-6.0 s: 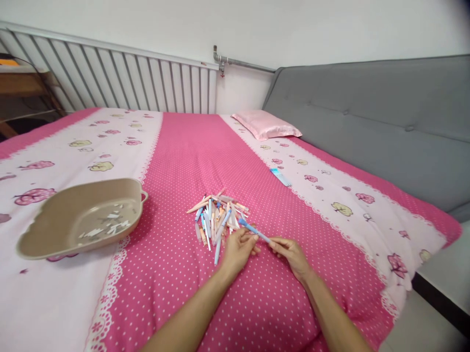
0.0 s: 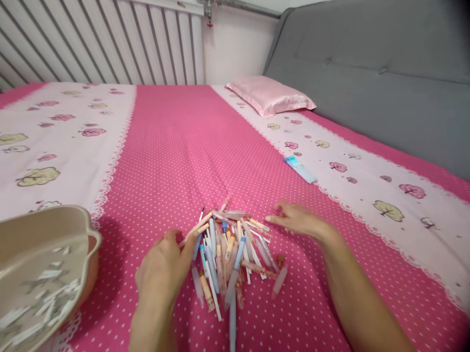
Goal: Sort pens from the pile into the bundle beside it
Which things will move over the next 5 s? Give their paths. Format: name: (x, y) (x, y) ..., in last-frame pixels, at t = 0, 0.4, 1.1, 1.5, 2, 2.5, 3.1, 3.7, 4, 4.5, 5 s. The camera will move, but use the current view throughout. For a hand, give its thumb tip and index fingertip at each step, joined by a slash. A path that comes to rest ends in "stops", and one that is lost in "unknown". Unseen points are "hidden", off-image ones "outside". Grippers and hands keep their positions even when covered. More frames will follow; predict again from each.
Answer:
pile of pastel pens and pen parts: (229, 252) (231, 248) (235, 229) (233, 235) (231, 229) (230, 229) (229, 227) (229, 228) (231, 226) (229, 217) (229, 217)
blue pen rear barrel: (240, 252) (241, 253) (248, 220) (251, 224) stops
left hand: (196, 230)/(182, 236) (226, 239)/(212, 229) (226, 217)/(213, 204) (215, 239)/(206, 251) (240, 305)/(235, 280) (235, 299)/(237, 281) (216, 228)/(213, 220) (188, 226)/(180, 223) (213, 224)/(213, 216) (197, 287)/(195, 253) (206, 244)/(206, 245)
right hand: (266, 222)/(275, 216) (248, 249)/(244, 223) (250, 217)/(250, 204) (271, 242)/(285, 244) (241, 275)/(254, 240) (239, 264)/(259, 232) (232, 202)/(232, 193) (255, 211)/(261, 211) (251, 210)/(250, 207) (268, 209)/(264, 211) (265, 209)/(263, 209)

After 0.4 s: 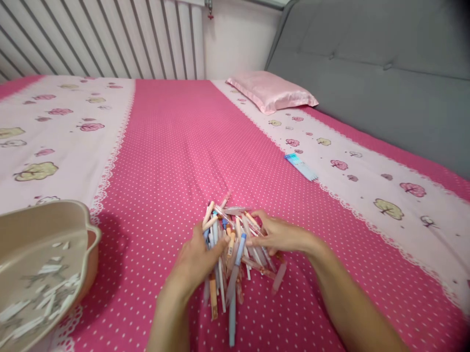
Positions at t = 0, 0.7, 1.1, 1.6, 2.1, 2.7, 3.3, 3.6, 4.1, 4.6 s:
pile of pastel pens and pen parts: (231, 244) (235, 225) (233, 232) (231, 225) (229, 225) (229, 224) (229, 224) (230, 222) (229, 214) (229, 214)
blue pen rear barrel: (241, 249) (247, 217) (251, 220) stops
left hand: (226, 235)/(211, 226) (226, 213)/(213, 201) (215, 236)/(205, 247) (239, 300)/(234, 275) (235, 294)/(236, 277) (215, 224)/(212, 216) (187, 222)/(179, 219) (212, 220)/(212, 213) (196, 282)/(194, 249) (206, 240)/(206, 241)
right hand: (247, 245)/(244, 220) (250, 213)/(250, 200) (271, 238)/(284, 241) (241, 271)/(253, 237) (239, 260)/(258, 229) (232, 199)/(232, 189) (255, 207)/(260, 208) (251, 206)/(250, 204) (268, 206)/(264, 208) (265, 206)/(263, 206)

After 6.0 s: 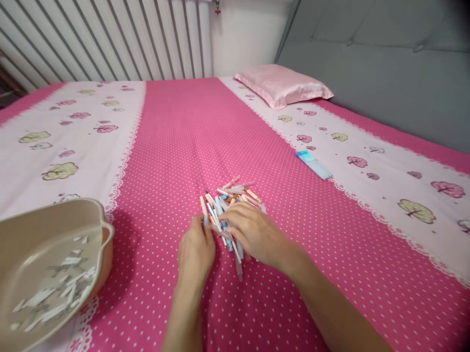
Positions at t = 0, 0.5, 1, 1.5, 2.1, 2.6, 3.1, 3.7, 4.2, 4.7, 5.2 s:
translucent pen front barrel: (206, 221) (201, 218) (201, 213) (204, 213) (206, 213) (211, 211) (221, 213) (228, 217) (235, 221) stops
white pen refill: hidden hidden hidden hidden hidden (230, 209) (235, 198) (288, 177) (285, 185) (268, 193) (253, 198)
left hand: (208, 225)/(209, 222) (202, 221)/(205, 217) (203, 215)/(203, 210) (206, 216)/(208, 209) (209, 215)/(212, 211) (215, 211)/(216, 201) (225, 213)/(227, 200) (234, 217)/(233, 205) (241, 221)/(240, 214) stops
right hand: (228, 225)/(220, 224) (219, 229)/(215, 230) (217, 229)/(217, 229) (217, 231)/(211, 225) (219, 232)/(209, 225) (222, 218)/(211, 221) (236, 209)/(226, 209) (287, 181)/(284, 171) (288, 188)/(306, 153) (274, 193)/(278, 163) (257, 199)/(249, 178)

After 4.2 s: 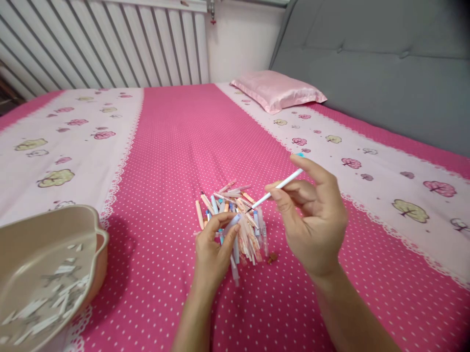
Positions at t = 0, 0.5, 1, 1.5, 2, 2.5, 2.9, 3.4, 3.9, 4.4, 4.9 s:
translucent pen front barrel: (231, 225) (232, 225) (232, 224) (226, 218) (224, 216) (224, 216) (227, 218) (237, 224) stops
white pen refill: (276, 189) (260, 197) (247, 201) (228, 201) (225, 199) (226, 199) (229, 202) (247, 211) (248, 212) hidden hidden
blue pen rear barrel: (256, 222) (256, 222) (256, 222) (256, 222) (256, 222) (255, 223) (260, 203) (272, 189) (265, 193) (259, 197) (252, 202)
left hand: (236, 225)/(235, 217) (237, 226)/(236, 217) (238, 225)/(237, 215) (230, 220)/(230, 210) (229, 219)/(228, 210) (228, 218)/(228, 209) (231, 219)/(230, 210) (241, 227)/(243, 218) stops
right hand: (279, 192)/(294, 157) (266, 196)/(269, 168) (250, 203)/(242, 182) (266, 205)/(259, 203) (259, 231)/(251, 211) (260, 226)/(251, 216) (263, 201)/(259, 189) (278, 188)/(281, 164) (271, 192)/(273, 168) (264, 195)/(264, 173) (257, 200)/(255, 177)

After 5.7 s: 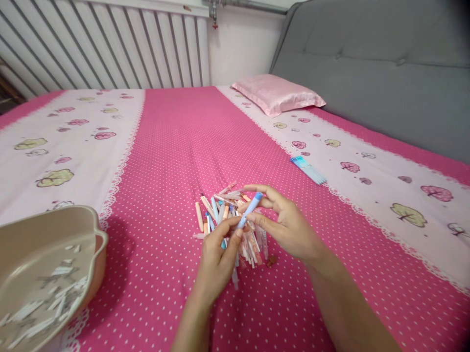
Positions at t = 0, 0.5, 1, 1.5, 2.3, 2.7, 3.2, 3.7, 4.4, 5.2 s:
blue pen rear barrel: (253, 205) (252, 206) (252, 205) (253, 208) (249, 208) (250, 208) (251, 209) (249, 211) (246, 208) (246, 217)
left hand: (243, 230)/(248, 219) (244, 231)/(251, 222) (244, 232)/(251, 223) (246, 233)/(252, 226) (246, 233)/(253, 226) (247, 234)/(253, 227) (248, 235)/(254, 230) (247, 234)/(253, 227) (245, 232)/(252, 224) (243, 234)/(240, 236)
right hand: (251, 214)/(243, 189) (248, 222)/(240, 193) (246, 222)/(240, 196) (246, 222)/(238, 196) (246, 230)/(239, 192) (248, 223)/(238, 195) (241, 229)/(239, 198) (249, 225)/(235, 195) (247, 227)/(236, 191) (246, 230)/(231, 199)

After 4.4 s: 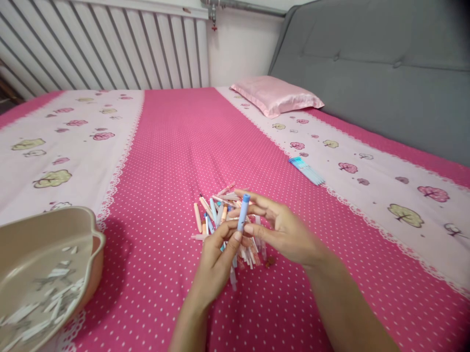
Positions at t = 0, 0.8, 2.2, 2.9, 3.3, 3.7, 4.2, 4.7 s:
translucent pen front barrel: (239, 232) (237, 236) (199, 234) (202, 231) (204, 231) (205, 232) (209, 228) (230, 233)
blue pen rear barrel: (244, 209) (244, 218) (178, 206) (183, 205) (186, 205) (188, 204) (200, 203) (241, 210)
small blue pen end cap: hidden hidden (230, 208) (230, 208) (230, 208) (230, 208) (235, 204) (259, 191)
left hand: (243, 233)/(250, 225) (241, 235)/(238, 237) (198, 218)/(195, 219) (201, 218)/(199, 218) (202, 218)/(200, 218) (204, 218)/(203, 218) (214, 219)/(212, 216) (239, 229)/(240, 226)
right hand: (245, 228)/(234, 192) (243, 231)/(229, 200) (231, 224)/(227, 225) (238, 225)/(230, 217) (238, 226)/(233, 215) (236, 223)/(233, 215) (235, 211)/(231, 199) (259, 199)/(258, 181)

